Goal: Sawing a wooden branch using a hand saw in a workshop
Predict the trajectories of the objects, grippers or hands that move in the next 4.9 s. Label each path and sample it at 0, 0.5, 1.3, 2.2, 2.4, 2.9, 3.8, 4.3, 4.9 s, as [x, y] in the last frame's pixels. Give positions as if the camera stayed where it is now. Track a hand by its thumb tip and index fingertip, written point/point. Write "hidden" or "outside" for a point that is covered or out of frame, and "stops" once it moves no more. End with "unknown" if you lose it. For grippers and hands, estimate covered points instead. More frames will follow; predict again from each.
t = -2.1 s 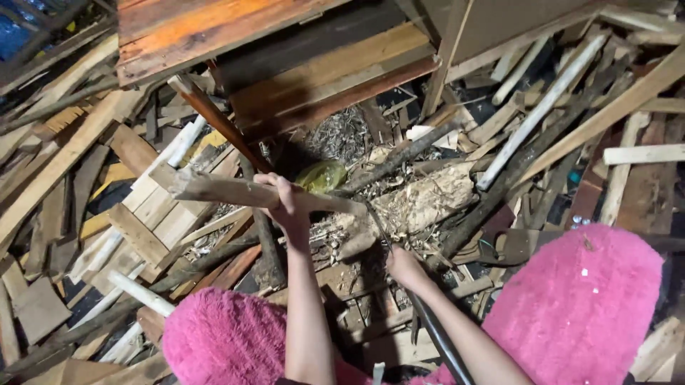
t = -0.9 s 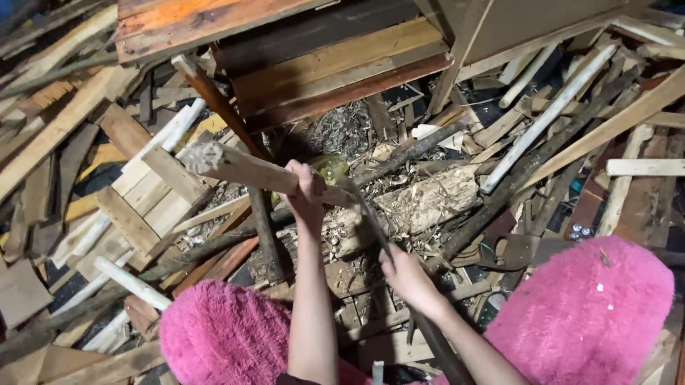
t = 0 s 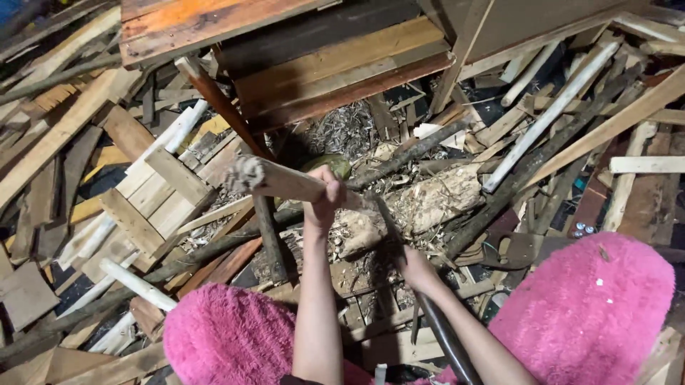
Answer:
pale peeled wooden branch: [306, 188] [297, 190] [306, 179] [369, 197] [357, 175] [376, 190] [378, 175] [379, 178] [349, 177]
dark long-handled hooked machete: [417, 286] [421, 276] [414, 324] stops
left hand: [337, 180]/[334, 195] [332, 189]/[326, 201] [283, 166]/[318, 160] [358, 171]/[374, 163] [362, 175]/[356, 167] [370, 173]/[367, 152] [378, 172]/[365, 151] [378, 171]/[367, 152] [341, 166]/[344, 154]
right hand: [399, 259]/[397, 261] [408, 254]/[403, 258] [396, 262]/[376, 248] [390, 268]/[393, 275] [388, 260]/[391, 254] [397, 237]/[382, 237] [405, 231]/[386, 228] [410, 220]/[385, 238] [380, 281]/[381, 274]

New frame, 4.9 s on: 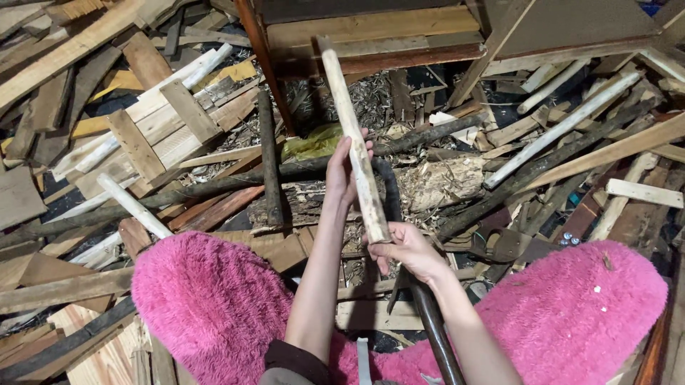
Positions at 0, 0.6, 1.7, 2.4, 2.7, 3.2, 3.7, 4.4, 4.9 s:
pale peeled wooden branch: [356, 149] [351, 163] [281, 147] [304, 124] [297, 115] [299, 111] [283, 110] [278, 125] [266, 126]
dark long-handled hooked machete: [413, 278] [413, 278] [410, 258] [419, 250] [411, 245] [401, 241] [403, 236] [401, 249] [406, 249]
left hand: [349, 138]/[353, 128] [340, 141]/[367, 131] [353, 131]/[337, 111] [317, 98]/[324, 128] [310, 90]/[320, 122] [313, 92]/[318, 113] [309, 95]/[308, 120] [303, 95]/[306, 126] [285, 106]/[283, 120]
right hand: [371, 251]/[372, 245] [362, 271]/[376, 268] [387, 232]/[384, 221] [379, 255]/[377, 242] [377, 253]/[376, 250] [371, 255]/[371, 252] [370, 260]/[365, 250] stops

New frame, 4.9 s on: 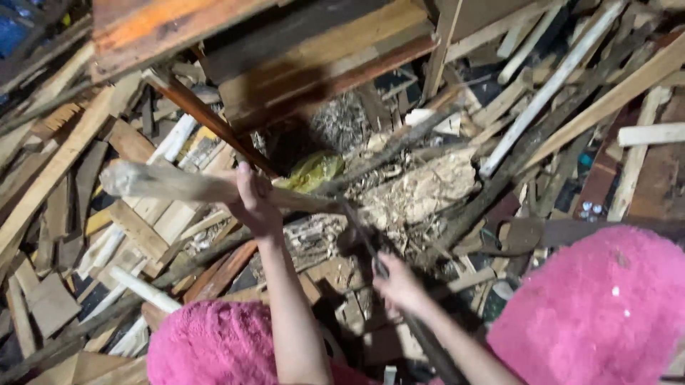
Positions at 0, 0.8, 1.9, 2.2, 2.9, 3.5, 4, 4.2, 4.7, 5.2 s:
pale peeled wooden branch: [227, 190] [234, 195] [226, 193] [233, 187] [241, 187] [227, 196] [226, 207] [218, 200] [216, 187] [213, 190]
dark long-handled hooked machete: [394, 287] [402, 283] [393, 275] [404, 277] [410, 278] [394, 279] [375, 283] [389, 278] stops
left hand: [240, 165]/[243, 179] [257, 175]/[263, 194] [247, 174]/[256, 194] [255, 169]/[265, 191] [247, 156]/[262, 175] [239, 173]/[234, 165] [225, 184]/[244, 188] [211, 177]/[232, 179] [217, 163]/[212, 171] [211, 165]/[213, 172]
right hand: [375, 281]/[373, 268] [385, 271]/[384, 268] [383, 278]/[379, 271] [387, 274]/[385, 269] [393, 274]/[391, 269] [383, 283]/[378, 276] [370, 291]/[364, 284] [368, 277]/[362, 265] [371, 275]/[367, 272] [368, 278]/[366, 270]

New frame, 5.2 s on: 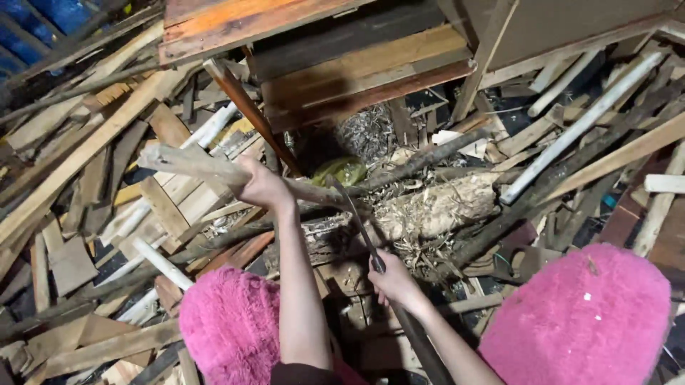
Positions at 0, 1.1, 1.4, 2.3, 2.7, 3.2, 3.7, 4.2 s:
pale peeled wooden branch: [244, 178] [249, 169] [250, 178] [271, 158] [269, 164] [266, 170] [279, 162] [282, 164]
dark long-handled hooked machete: [387, 280] [373, 279] [391, 284] [402, 284] [390, 283] [392, 282] [399, 273] [402, 271]
left hand: [246, 156]/[247, 163] [256, 150]/[280, 161] [258, 155]/[261, 164] [281, 140]/[292, 160] [284, 147]/[291, 160] [278, 150]/[287, 166] [293, 147]/[302, 163] [300, 146]/[310, 172]
right hand: [373, 279]/[371, 272] [367, 286]/[363, 275] [376, 281]/[374, 278] [387, 279]/[387, 277] [376, 286]/[374, 282] [382, 280]/[380, 277] [389, 276]/[386, 273] [391, 276]/[387, 271]

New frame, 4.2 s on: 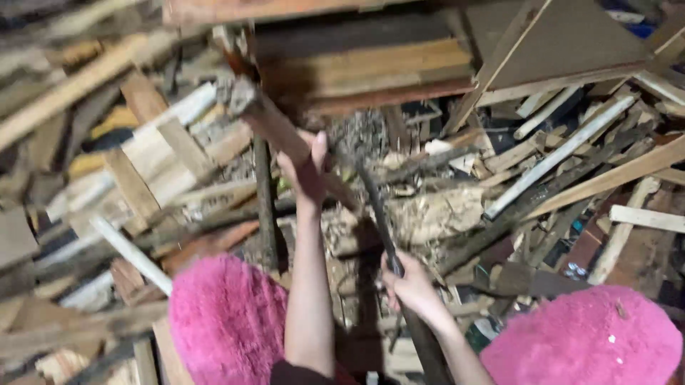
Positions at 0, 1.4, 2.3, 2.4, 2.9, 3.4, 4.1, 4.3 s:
pale peeled wooden branch: [298, 149] [306, 135] [309, 136] [308, 135] [308, 137] [312, 152] [315, 146] [314, 141]
dark long-handled hooked machete: [398, 272] [402, 264] [402, 271] [401, 270] [401, 277] [397, 287] [406, 267] [396, 283]
left hand: [321, 131]/[326, 160] [334, 126]/[332, 144] [333, 123]/[337, 139] [332, 120]/[336, 140] [331, 121]/[336, 142] [329, 133]/[311, 118] [312, 131]/[318, 121] [318, 129]/[310, 126]

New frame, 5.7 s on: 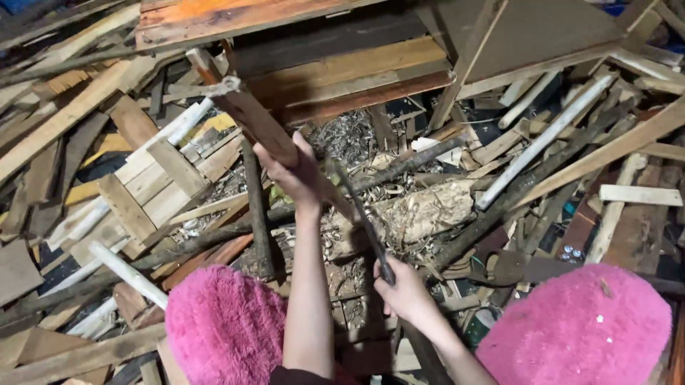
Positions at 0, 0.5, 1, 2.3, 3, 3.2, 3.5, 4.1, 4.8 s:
dark long-handled hooked machete: [389, 278] [394, 268] [393, 269] [397, 265] [399, 291] [393, 273] [399, 288] [396, 273] [394, 286]
left hand: [287, 132]/[280, 135] [282, 129]/[301, 136] [298, 129]/[270, 115] [281, 135]/[281, 129] [288, 130]/[287, 125] [288, 131]/[286, 126] [299, 137]/[296, 152] [297, 132]/[293, 150] [310, 146]/[302, 155]
right hand: [380, 280]/[375, 276] [382, 271]/[377, 266] [378, 268]/[374, 265] [379, 263]/[379, 259] [379, 273]/[380, 274] [375, 263]/[374, 261] [379, 271]/[377, 270] [381, 263]/[378, 258] [373, 269]/[372, 270]

